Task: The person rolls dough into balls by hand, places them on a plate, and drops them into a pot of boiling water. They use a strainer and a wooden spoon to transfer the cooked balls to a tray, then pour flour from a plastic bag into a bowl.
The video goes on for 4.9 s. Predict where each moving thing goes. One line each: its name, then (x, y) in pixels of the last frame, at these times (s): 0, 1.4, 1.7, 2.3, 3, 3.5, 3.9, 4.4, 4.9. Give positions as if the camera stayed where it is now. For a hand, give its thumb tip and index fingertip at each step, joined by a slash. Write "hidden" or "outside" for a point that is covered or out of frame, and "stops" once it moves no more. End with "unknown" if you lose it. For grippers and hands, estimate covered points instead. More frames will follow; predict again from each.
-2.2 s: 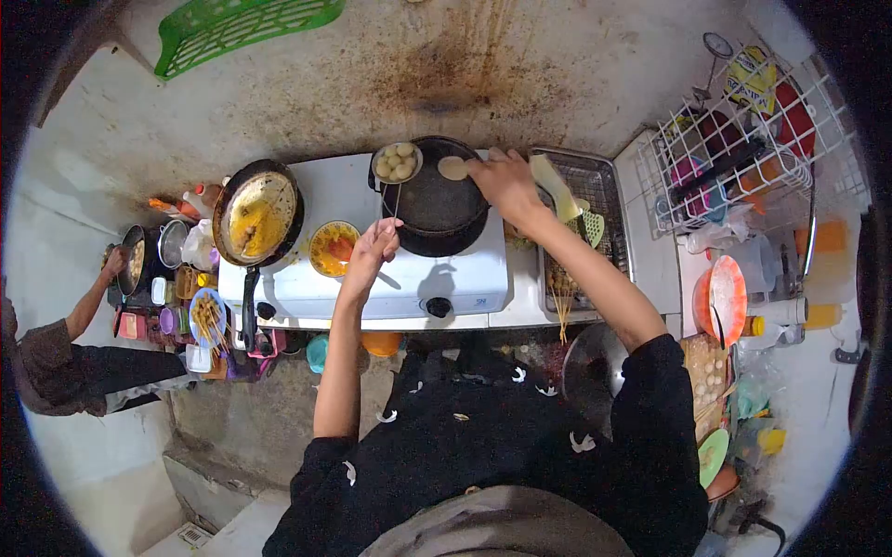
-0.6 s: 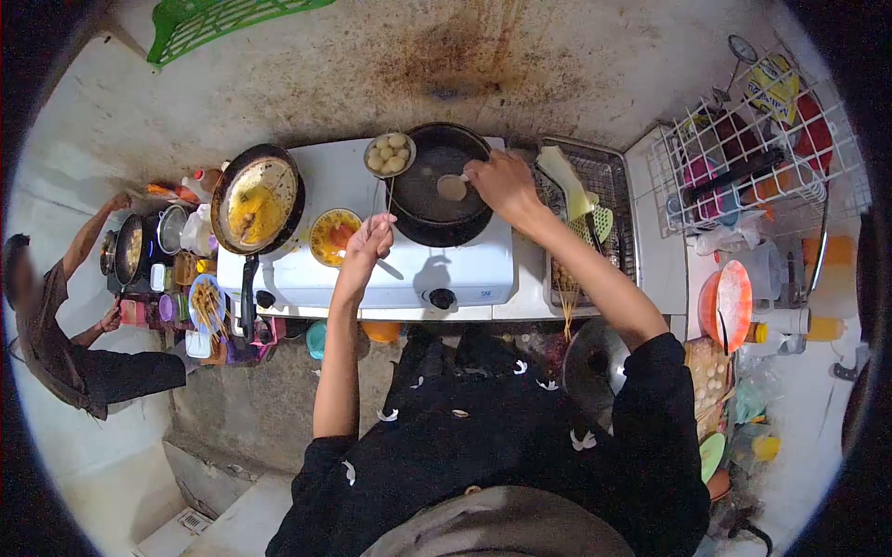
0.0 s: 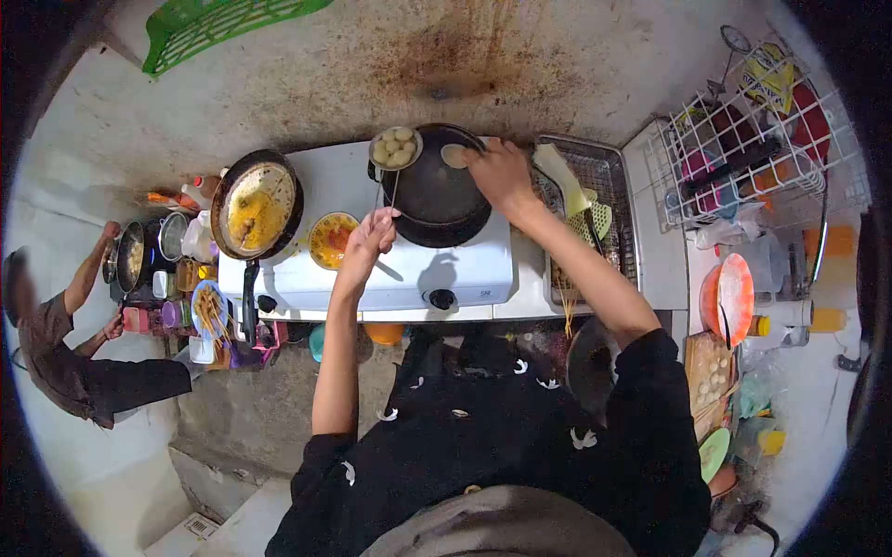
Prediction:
wire strainer with dough balls: (396, 148) (400, 162) (415, 173) (417, 170) (401, 150) (402, 127) (403, 126) (398, 123) (395, 124)
cream long-handled ladle: (471, 155) (481, 157) (477, 139) (456, 160) (479, 158) (473, 158) (470, 165) (450, 180) (454, 164)
left hand: (388, 216)/(399, 214) (395, 225)/(404, 226) (410, 234)/(418, 233) (410, 229)/(420, 230) (391, 218)/(401, 218) (385, 196)/(397, 197) (386, 194)/(397, 195) (381, 192)/(393, 194) (378, 192)/(390, 195)
right hand: (476, 161)/(475, 157) (515, 129)/(511, 135) (518, 113)/(512, 117) (488, 178)/(481, 169) (497, 159)/(497, 152) (484, 160)/(484, 157) (476, 168)/(477, 164) (462, 177)/(463, 175) (460, 171)/(459, 164)

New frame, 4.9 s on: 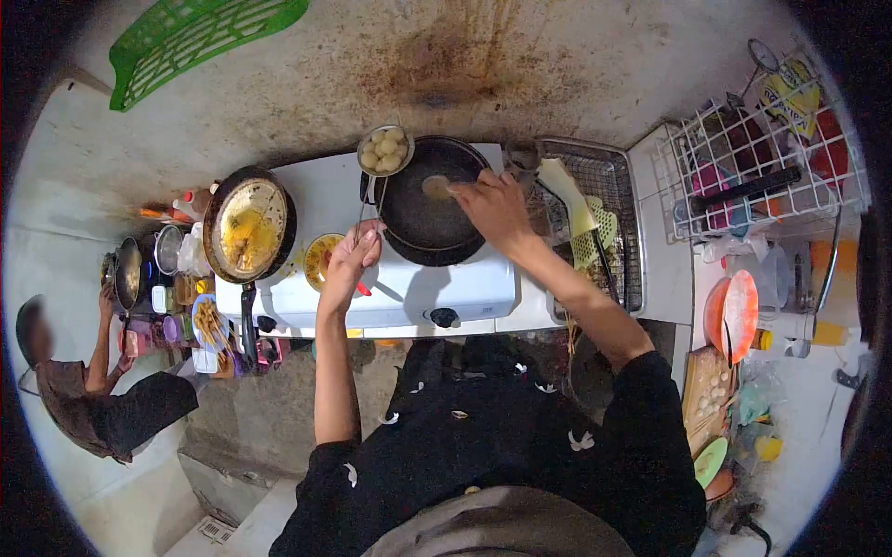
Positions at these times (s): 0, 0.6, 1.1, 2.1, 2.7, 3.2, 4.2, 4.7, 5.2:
wire strainer with dough balls: (386, 150) (387, 153) (384, 159) (383, 164) (383, 167) (383, 170) (392, 200) (406, 222) (426, 222)
cream long-handled ladle: (453, 189) (431, 210) (444, 201) (457, 215) (463, 189) (472, 201) (486, 267) (474, 269) (479, 279)
left hand: (371, 230)/(384, 229) (374, 232)/(387, 229) (373, 238)/(386, 234) (372, 245)/(384, 241) (372, 248)/(385, 245) (374, 252)/(386, 248) (382, 285)/(393, 279) (397, 302)/(407, 296) (416, 303)/(422, 295)
right hand: (459, 197)/(458, 189) (445, 214)/(441, 206) (473, 180)/(468, 184) (470, 204)/(471, 201) (490, 171)/(486, 172) (479, 209)/(480, 205) (515, 310)/(515, 296) (491, 313)/(490, 301) (494, 326)/(491, 314)

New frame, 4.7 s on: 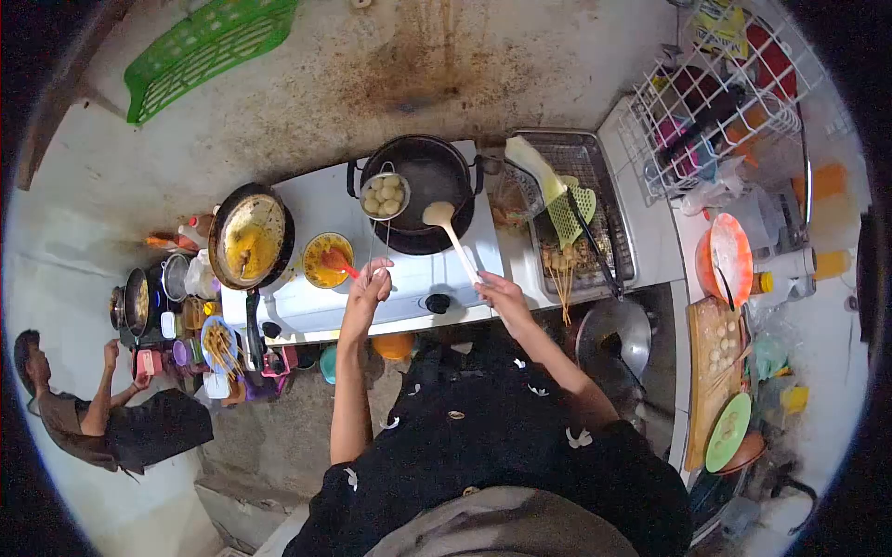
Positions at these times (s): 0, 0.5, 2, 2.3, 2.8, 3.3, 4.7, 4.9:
wire strainer with dough balls: (385, 196) (403, 197) (424, 204) (422, 209) (410, 209) (502, 208) (726, 426) (725, 426)
cream long-handled ladle: (457, 246) (460, 251) (553, 261) (548, 259) (521, 270) (619, 303) (718, 457) (719, 455)
left hand: (382, 267)/(392, 266) (401, 271)/(407, 266) (431, 267)/(436, 263) (428, 273)/(433, 269) (416, 274)/(423, 269) (489, 294)/(492, 287) (706, 457)/(701, 456) (706, 451)/(697, 451)
right hand: (478, 285)/(477, 276) (481, 294)/(478, 285) (558, 316)/(551, 305) (553, 315)/(546, 303) (525, 324)/(520, 313) (597, 357)/(592, 335) (707, 476)/(712, 471) (713, 483)/(722, 484)

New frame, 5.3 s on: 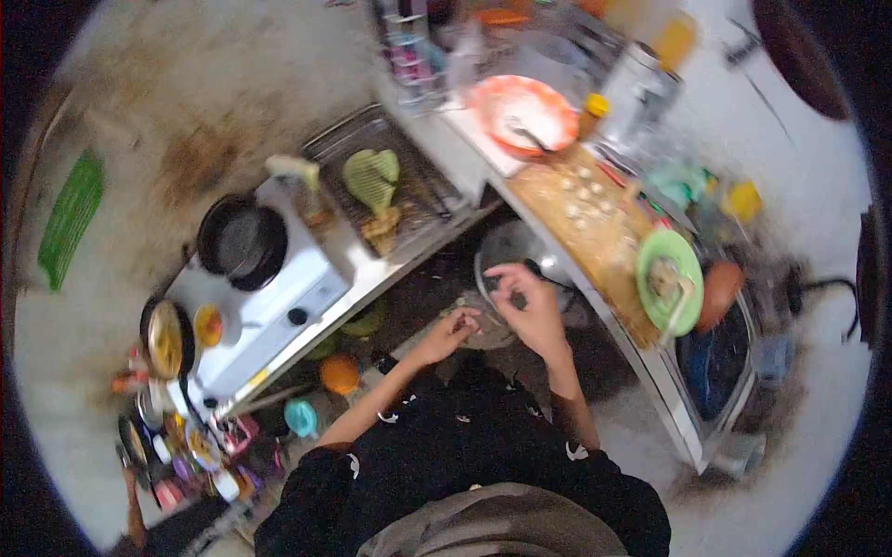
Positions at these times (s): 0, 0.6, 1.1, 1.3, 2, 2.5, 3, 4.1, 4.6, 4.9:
plastic bag of white flour: (623, 107) (623, 107) (623, 107) (623, 107) (623, 107) (623, 107) (623, 110) (621, 109) (548, 97) (546, 89)
left hand: (474, 326)/(478, 314) (295, 318)/(304, 331) (298, 319)/(294, 331) (301, 321)/(293, 330) (364, 304)/(370, 305) (492, 144)/(475, 136) (486, 108)/(469, 104) (628, 68)/(632, 77) (528, 79)/(532, 71) (516, 81)/(517, 74)
right hand: (499, 298)/(498, 283) (297, 326)/(294, 325) (306, 313)/(303, 307) (312, 318)/(307, 309) (377, 265)/(377, 250) (530, 126)/(547, 129) (620, 109)/(636, 114) (620, 111)/(589, 107) (583, 79)/(585, 88) (569, 70)/(579, 76)

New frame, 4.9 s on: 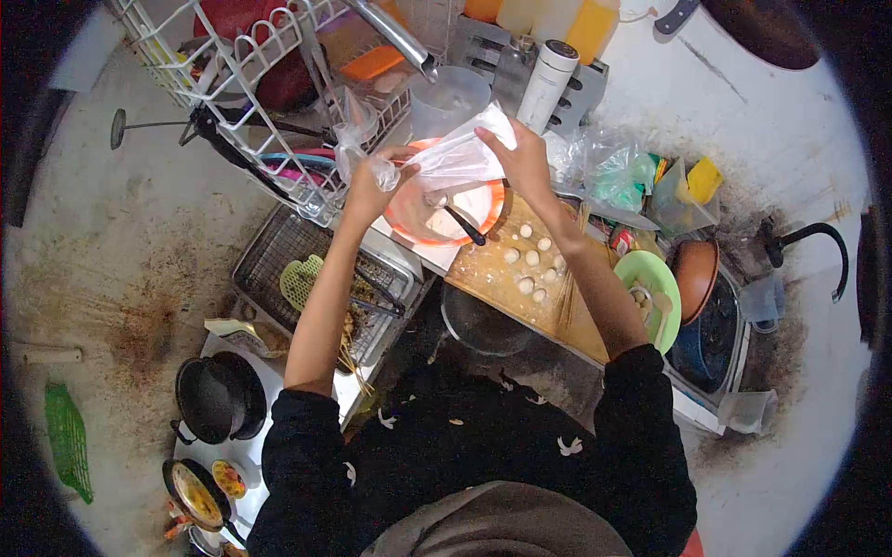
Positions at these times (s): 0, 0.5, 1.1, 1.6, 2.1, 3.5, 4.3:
plastic bag of white flour: (457, 156) (461, 142) (453, 140) (439, 142) (439, 138) (439, 142) (465, 123)
left hand: (419, 168)/(417, 155) (421, 173)/(415, 159) (417, 183)/(410, 169) (405, 186)/(395, 177) (401, 210)/(392, 182) (408, 103)/(409, 100) (410, 175)/(408, 153)
right hand: (480, 131)/(493, 127) (471, 123)/(493, 106) (458, 120)/(482, 105) (447, 109)/(457, 99) (453, 92)/(454, 89) (470, 113)/(467, 105) (498, 91)/(504, 90)

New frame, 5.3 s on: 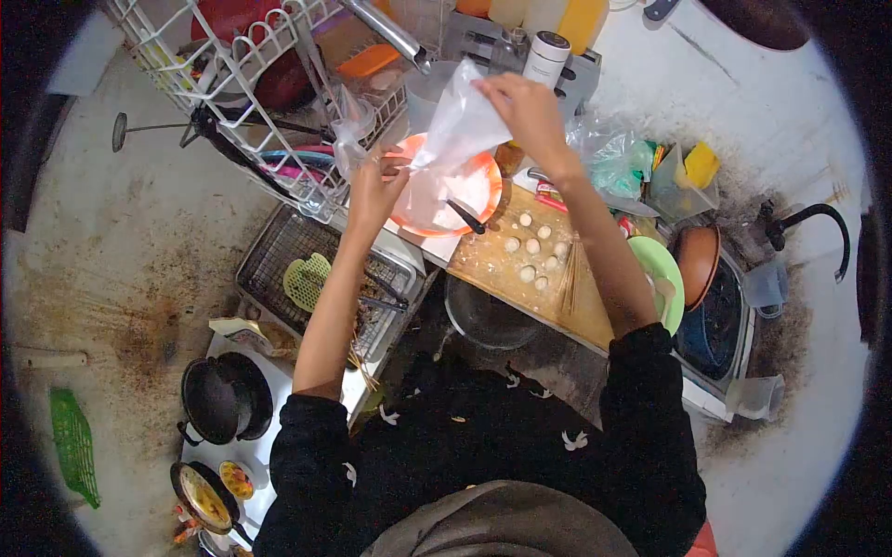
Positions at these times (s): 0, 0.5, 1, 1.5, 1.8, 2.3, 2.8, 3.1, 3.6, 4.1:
plastic bag of white flour: (460, 125) (464, 131) (457, 131) (470, 140) (473, 135) (550, 152) (629, 210) stops
clear plastic bag with a little flour: (350, 132) (350, 132) (350, 132) (350, 132) (350, 132) (350, 132) (350, 132) (357, 138) (350, 161) (455, 163)
left hand: (411, 170)/(400, 151) (418, 182)/(409, 164) (409, 180)/(404, 162) (413, 174)/(409, 152) (413, 176)/(412, 157) (449, 151)/(439, 123) (361, 166)/(328, 153) (358, 170)/(340, 164) (333, 163)/(333, 156) (392, 148)/(382, 133)
right hand: (480, 90)/(484, 89) (480, 104)/(481, 103) (482, 105)/(480, 103) (496, 119)/(491, 114) (497, 115)/(497, 113) (585, 151)/(572, 145) (655, 194)/(675, 189) (652, 188)/(673, 181) (485, 209)/(481, 185) (502, 139)/(483, 145)

